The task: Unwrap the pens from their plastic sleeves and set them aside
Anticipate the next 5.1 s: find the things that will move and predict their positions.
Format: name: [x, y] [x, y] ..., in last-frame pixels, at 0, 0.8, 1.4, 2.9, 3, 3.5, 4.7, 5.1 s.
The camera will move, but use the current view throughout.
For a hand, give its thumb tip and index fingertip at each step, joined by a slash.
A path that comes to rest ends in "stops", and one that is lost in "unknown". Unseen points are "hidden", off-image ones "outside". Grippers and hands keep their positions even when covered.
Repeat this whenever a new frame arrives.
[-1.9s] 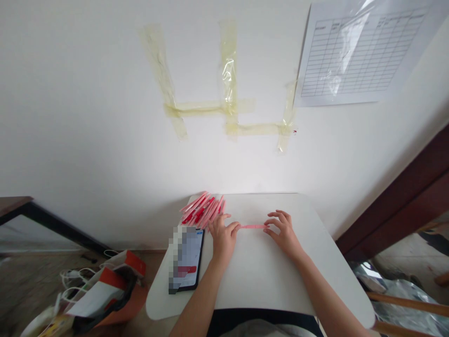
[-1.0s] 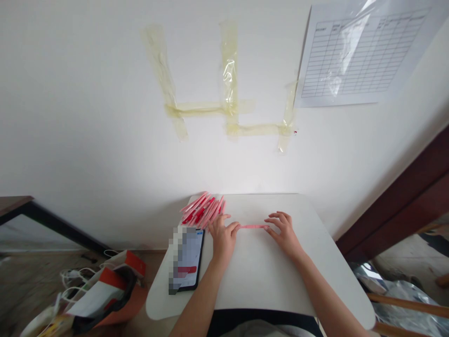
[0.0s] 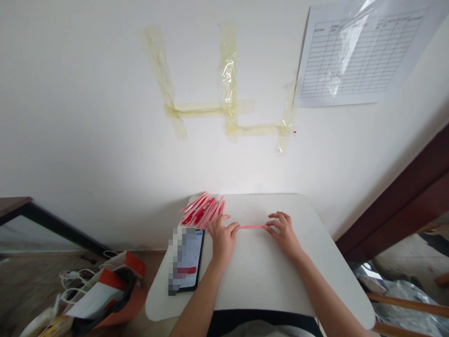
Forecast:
pink pen barrel: [249, 227] [249, 227] [248, 226] [253, 231] [253, 231] [252, 231] [241, 230] [241, 230]
left hand: [237, 227]/[239, 226] [237, 227]/[239, 227] [236, 227]/[239, 227] [249, 234]/[251, 232] [249, 233]/[251, 232] [249, 234]/[250, 232] [242, 231]/[243, 231] [242, 231]/[243, 231]
right hand: [266, 227]/[266, 227] [267, 227]/[265, 227] [268, 226]/[268, 224] [266, 231]/[264, 231] [267, 231]/[264, 231] [267, 231]/[264, 230] [275, 222]/[274, 221] [274, 222]/[278, 225]

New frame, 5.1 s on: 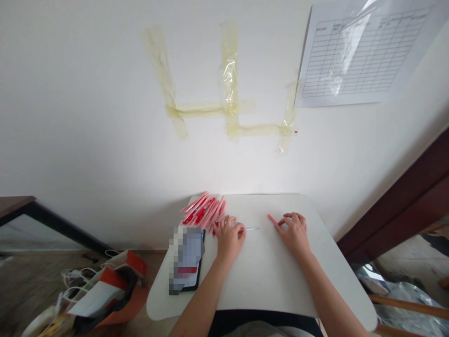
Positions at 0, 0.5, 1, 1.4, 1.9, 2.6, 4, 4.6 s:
right hand: [275, 222]/[279, 225] [275, 223]/[280, 228] [276, 225]/[281, 229] [275, 225]/[281, 229] [272, 226]/[271, 220] [264, 234]/[261, 234] [271, 226]/[273, 229] [272, 223]/[272, 225]

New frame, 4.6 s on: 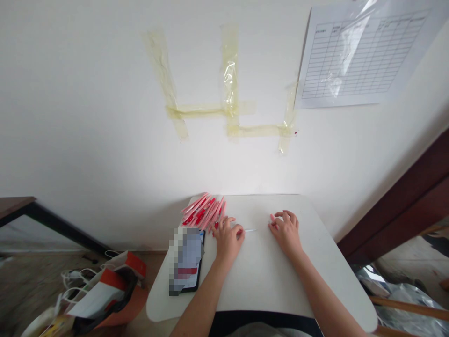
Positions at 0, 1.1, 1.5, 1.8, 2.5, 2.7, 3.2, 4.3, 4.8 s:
thin white pen refill: [250, 230] [254, 232] [254, 233] [255, 234] [260, 221] [258, 223] [259, 222] [265, 219] [266, 219]
right hand: [272, 224]/[273, 226] [265, 231]/[263, 228] [264, 233]/[260, 233] [264, 234]/[261, 234] [275, 225]/[274, 226] [272, 228]/[272, 231] stops

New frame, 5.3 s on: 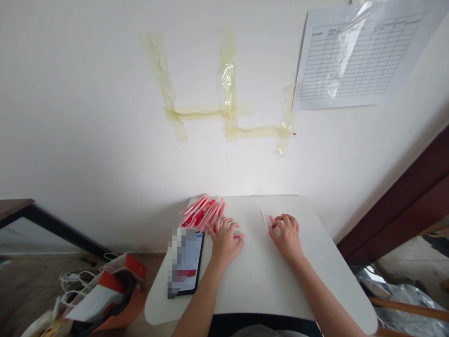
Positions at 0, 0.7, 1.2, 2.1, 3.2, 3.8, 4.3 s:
pink pen barrel: [239, 237] [251, 237] [251, 234] [250, 232] [247, 230] stops
left hand: [238, 237]/[240, 229] [247, 238]/[250, 235] [246, 236]/[245, 230] [241, 233]/[241, 230] [240, 226]/[239, 225] [238, 226]/[237, 225] [235, 226]/[235, 225]
right hand: [273, 226]/[273, 229] [263, 235]/[259, 232] stops

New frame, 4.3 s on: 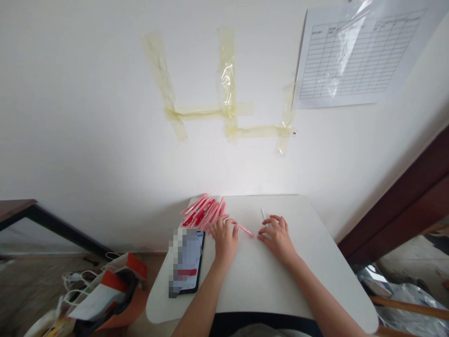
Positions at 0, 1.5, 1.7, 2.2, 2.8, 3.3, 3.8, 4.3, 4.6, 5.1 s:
small pink pen tip: hidden hidden hidden hidden [281, 241] [280, 239] [269, 228] [253, 227] stops
left hand: [235, 225]/[235, 225] [248, 235]/[245, 227] stops
right hand: [260, 234]/[260, 234] [266, 233]/[265, 233] [267, 229]/[265, 229] [266, 227]/[265, 228] [277, 225]/[277, 223] [282, 241]/[286, 243] [273, 229]/[275, 233] [256, 227]/[258, 231] stops

